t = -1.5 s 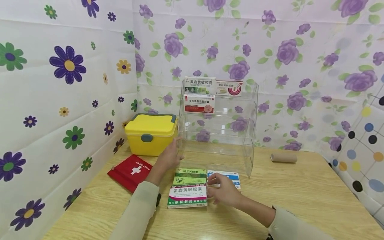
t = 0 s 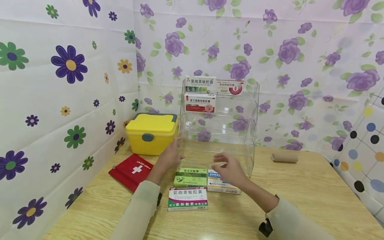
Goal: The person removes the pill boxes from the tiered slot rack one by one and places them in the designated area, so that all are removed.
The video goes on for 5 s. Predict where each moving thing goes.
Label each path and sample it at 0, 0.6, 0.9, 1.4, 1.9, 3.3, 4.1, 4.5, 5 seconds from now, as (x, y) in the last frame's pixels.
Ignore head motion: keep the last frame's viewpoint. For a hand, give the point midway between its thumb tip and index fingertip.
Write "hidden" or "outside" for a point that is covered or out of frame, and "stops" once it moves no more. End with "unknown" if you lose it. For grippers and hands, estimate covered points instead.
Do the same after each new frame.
white pill box with a red band: (200, 103) (200, 103) (200, 103) (200, 103) (200, 103) (200, 103) (200, 103) (201, 97) (204, 94)
right hand: (210, 162) (216, 137) (217, 127) (216, 115) (215, 107) (210, 102) (211, 101) (212, 96) (217, 92)

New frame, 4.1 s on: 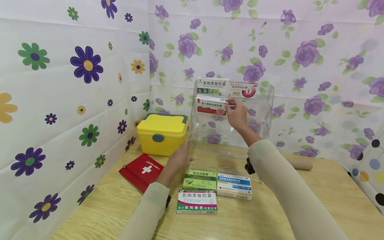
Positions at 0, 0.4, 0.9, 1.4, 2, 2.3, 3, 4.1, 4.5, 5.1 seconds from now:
white pill box with a red band: (212, 105) (213, 99) (217, 96) (225, 102) (231, 119) (234, 127) (241, 149) (259, 176) (271, 182) (278, 190)
right hand: (223, 103) (225, 98) (230, 94) (240, 102) (247, 117) (250, 124) (257, 143) (273, 167) (285, 173) (291, 179)

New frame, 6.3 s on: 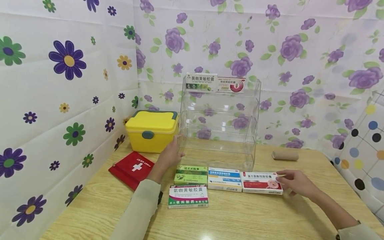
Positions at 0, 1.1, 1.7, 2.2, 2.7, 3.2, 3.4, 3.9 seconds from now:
right hand: (271, 174) (262, 141) (254, 118) (245, 97) (240, 84) (240, 80) (239, 80) (238, 82)

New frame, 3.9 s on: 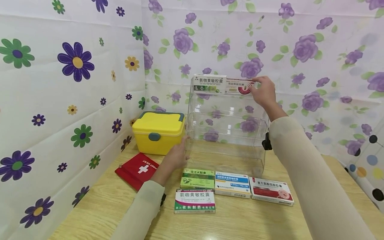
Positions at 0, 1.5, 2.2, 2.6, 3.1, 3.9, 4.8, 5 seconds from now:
white pill box with a red swirl: (240, 87) (250, 73) (260, 80) (259, 91) (253, 113) (247, 160) (242, 201) (242, 203)
right hand: (247, 84) (262, 68) (272, 76) (272, 88) (267, 111) (260, 154) (252, 191) (251, 193)

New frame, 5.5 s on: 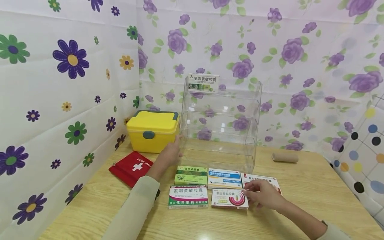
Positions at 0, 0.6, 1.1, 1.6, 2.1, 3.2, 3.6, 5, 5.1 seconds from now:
right hand: (239, 189) (238, 191) (241, 183) (243, 159) (238, 145) (227, 108) (221, 97) (212, 79) (212, 80)

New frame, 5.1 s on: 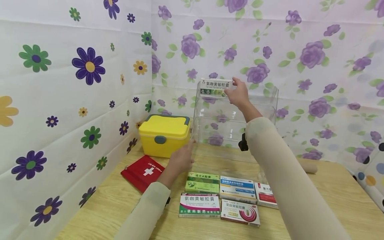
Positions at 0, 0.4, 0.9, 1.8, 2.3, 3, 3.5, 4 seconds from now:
white pill box with a green picture strip: (216, 88) (215, 88) (215, 86) (224, 80) (224, 96) (236, 123) (250, 155) (269, 185)
right hand: (226, 85) (227, 86) (227, 82) (237, 79) (239, 93) (251, 119) (266, 148) (284, 176)

